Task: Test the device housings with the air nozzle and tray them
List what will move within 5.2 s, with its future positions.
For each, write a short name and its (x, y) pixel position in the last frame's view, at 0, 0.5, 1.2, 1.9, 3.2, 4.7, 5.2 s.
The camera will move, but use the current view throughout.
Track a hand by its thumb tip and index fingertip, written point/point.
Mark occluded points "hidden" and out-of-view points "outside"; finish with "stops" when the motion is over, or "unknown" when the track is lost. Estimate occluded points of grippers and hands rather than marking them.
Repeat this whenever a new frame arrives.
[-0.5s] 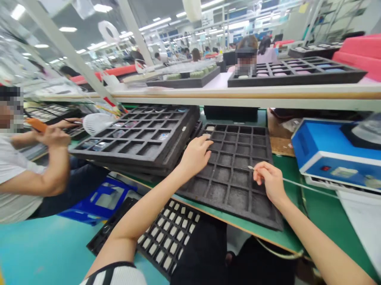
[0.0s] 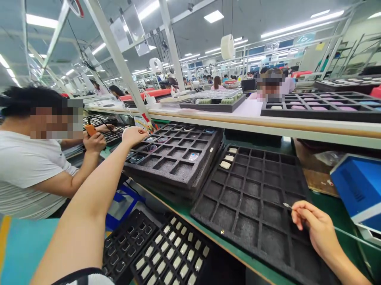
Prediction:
air nozzle with clear tube: (288, 206) (286, 206) (291, 208) (295, 204) stops
beige device housing: hidden hidden (278, 186) (286, 197) stops
left hand: (150, 132)/(147, 134) (170, 126)/(154, 126) (276, 179)/(279, 179) (286, 193)/(291, 192) (287, 195)/(291, 192) stops

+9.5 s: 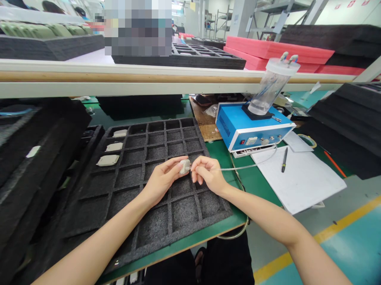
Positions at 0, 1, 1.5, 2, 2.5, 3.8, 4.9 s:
beige device housing: (185, 167) (185, 167) (185, 167) (185, 166) (155, 161) (100, 186) (100, 186)
left hand: (184, 164)/(188, 158) (184, 164)/(188, 158) (183, 164)/(188, 158) (181, 162)/(186, 158) (156, 165)/(156, 155) outside (164, 156)/(169, 146)
right hand: (196, 169)/(193, 171) (195, 169)/(193, 171) (195, 169)/(193, 171) (198, 167)/(196, 170) (200, 164)/(199, 166) (194, 166)/(195, 171) (196, 167)/(195, 170)

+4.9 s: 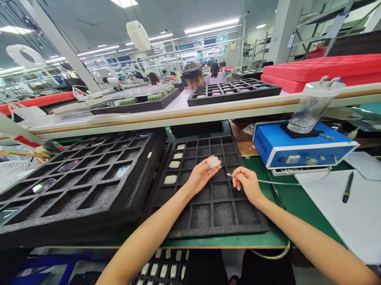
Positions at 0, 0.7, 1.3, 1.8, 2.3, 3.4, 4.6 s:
beige device housing: (213, 162) (213, 174) (220, 174) stops
left hand: (212, 163)/(214, 156) (216, 171)/(219, 171) (218, 173)/(224, 167) (222, 175)/(226, 169) stops

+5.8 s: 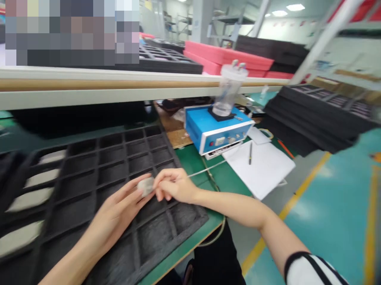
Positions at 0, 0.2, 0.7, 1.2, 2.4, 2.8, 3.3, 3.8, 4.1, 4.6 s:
air nozzle with clear tube: (154, 188) (158, 184) (156, 185) (155, 184) (156, 187) (155, 188) (155, 188) (160, 176) (157, 179) (156, 181)
beige device housing: (146, 187) (146, 186) (145, 185) (145, 184) (148, 187) (147, 187) (148, 187) (142, 187) (141, 189) (132, 203)
right hand: (159, 187)/(156, 188) (160, 185)/(156, 187) (161, 187)/(158, 188) (161, 186)/(157, 188) (160, 187)/(157, 189) (161, 187)/(157, 190) (160, 188)/(157, 190) (169, 175)/(167, 178) (166, 178)/(165, 180) (166, 179)/(164, 182)

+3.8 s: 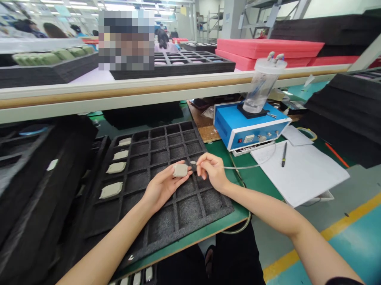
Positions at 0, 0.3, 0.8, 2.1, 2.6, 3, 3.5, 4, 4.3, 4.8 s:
air nozzle with clear tube: (194, 163) (192, 165) (191, 167) (189, 173) (189, 173) (188, 173) (188, 173) (191, 169) (189, 172) (188, 172)
beige device housing: (180, 170) (178, 172) (174, 180) (107, 218) stops
beige device housing: hidden hidden hidden hidden hidden outside (145, 176) (183, 165) (183, 169) (184, 170)
left hand: (177, 168)/(185, 162) (173, 165)/(185, 163) (177, 187)/(173, 173) unknown
right hand: (201, 163)/(200, 165) (199, 165)/(198, 167) (198, 166)/(197, 169) (193, 171)/(195, 173) (193, 168)/(194, 174) (191, 168)/(193, 174) (195, 172)/(193, 173) (197, 171)/(196, 173) (196, 171)/(194, 174) (192, 169)/(193, 175)

